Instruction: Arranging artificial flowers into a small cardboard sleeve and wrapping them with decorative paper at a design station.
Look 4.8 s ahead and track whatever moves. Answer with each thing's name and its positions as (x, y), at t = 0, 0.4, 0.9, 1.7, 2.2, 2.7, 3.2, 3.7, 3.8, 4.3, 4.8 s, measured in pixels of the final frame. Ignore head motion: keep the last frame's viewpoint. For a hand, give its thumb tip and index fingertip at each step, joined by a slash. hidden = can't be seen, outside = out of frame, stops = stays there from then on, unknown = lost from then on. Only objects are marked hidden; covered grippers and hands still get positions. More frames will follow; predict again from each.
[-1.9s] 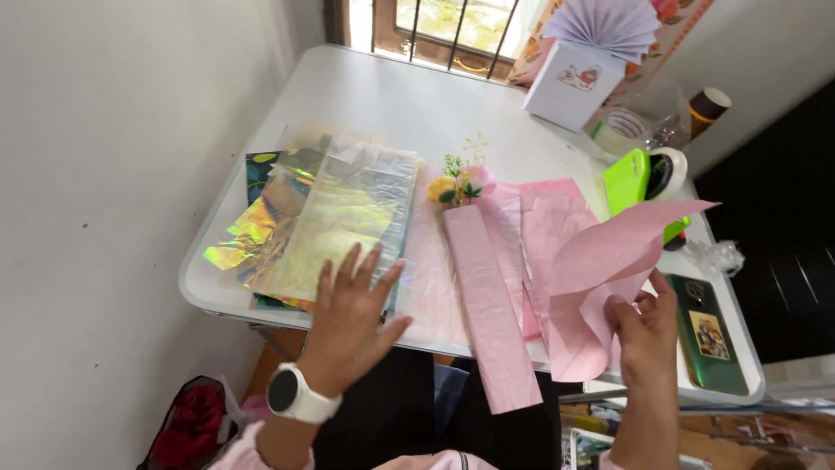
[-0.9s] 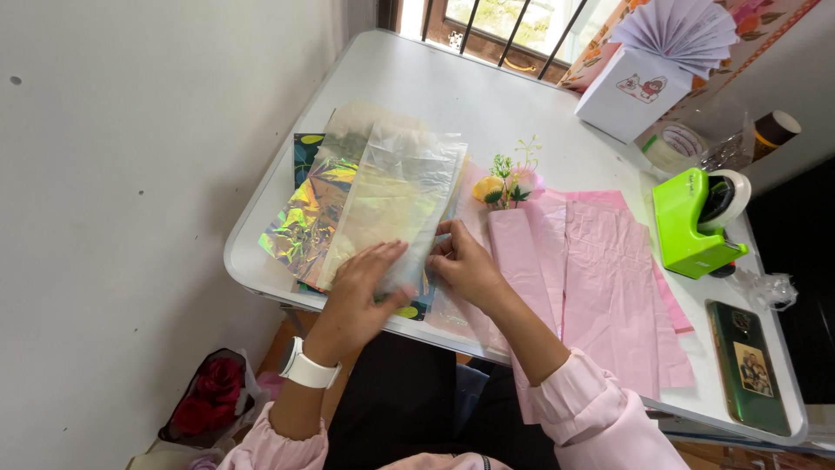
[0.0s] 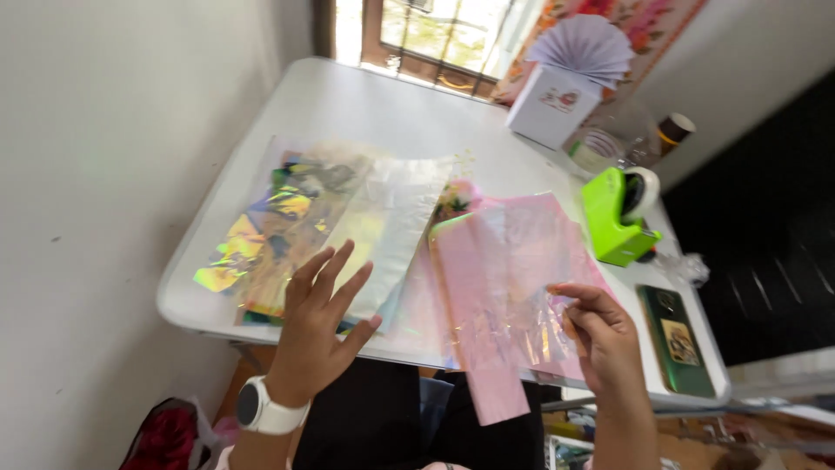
clear iridescent cellophane sheet: (509, 290) (507, 311) (501, 321) (511, 308) (457, 312) (441, 300) (477, 301) (493, 296) (472, 297) (474, 293) (484, 294)
translucent white plastic sheet: (385, 235) (359, 241) stops
left hand: (379, 315)/(373, 267) (396, 318)/(369, 269) (461, 366)/(442, 312) (461, 374)/(470, 333) (451, 363)/(453, 342) (456, 371)/(460, 344) (458, 371)/(458, 357) (467, 380)/(475, 353) (470, 382)/(477, 366) (454, 369)/(456, 375) (470, 377)/(492, 378)
right hand: (567, 313)/(560, 293) (566, 337)/(560, 318) (540, 360)/(569, 313) (543, 370)/(577, 333) (527, 381)/(550, 363) (493, 402)/(498, 363) (499, 385)/(508, 357) (486, 388)/(499, 385) (487, 388)/(504, 375) (480, 390)/(488, 398) (482, 387)/(484, 395)

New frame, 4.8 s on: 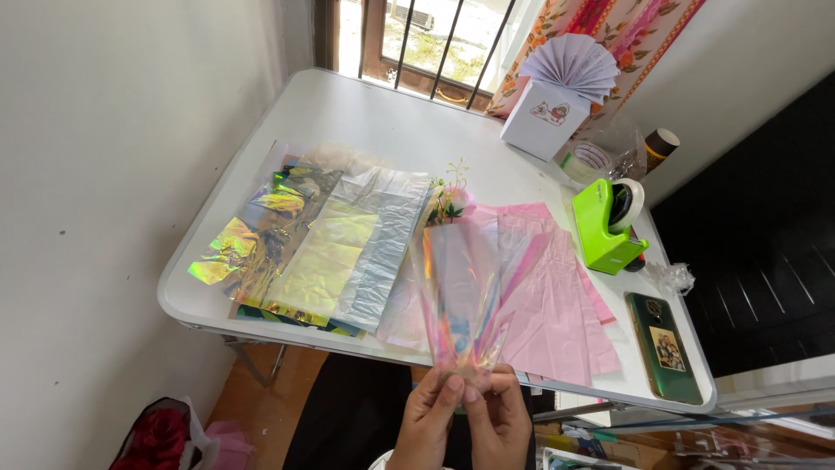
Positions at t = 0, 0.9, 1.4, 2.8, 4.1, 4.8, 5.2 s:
clear iridescent cellophane sheet: (472, 298) (473, 297) (478, 300) (488, 295) (420, 232) (454, 224) (484, 246)
pink sleeve with artificial flowers: (465, 298) (465, 298) (465, 298) (465, 298) (520, 300) (479, 332) (478, 357)
left hand: (458, 380)/(480, 382) (468, 389)/(483, 394) (463, 387)/(474, 372) (468, 386)/(471, 380) (417, 308)/(409, 307) (459, 330)/(456, 329) (466, 375)/(457, 336)
right hand: (469, 388)/(471, 397) (478, 392)/(479, 400) (495, 390)/(519, 397) (490, 382)/(494, 386) (513, 350)/(542, 303) (456, 410)/(485, 374) (491, 415)/(496, 383)

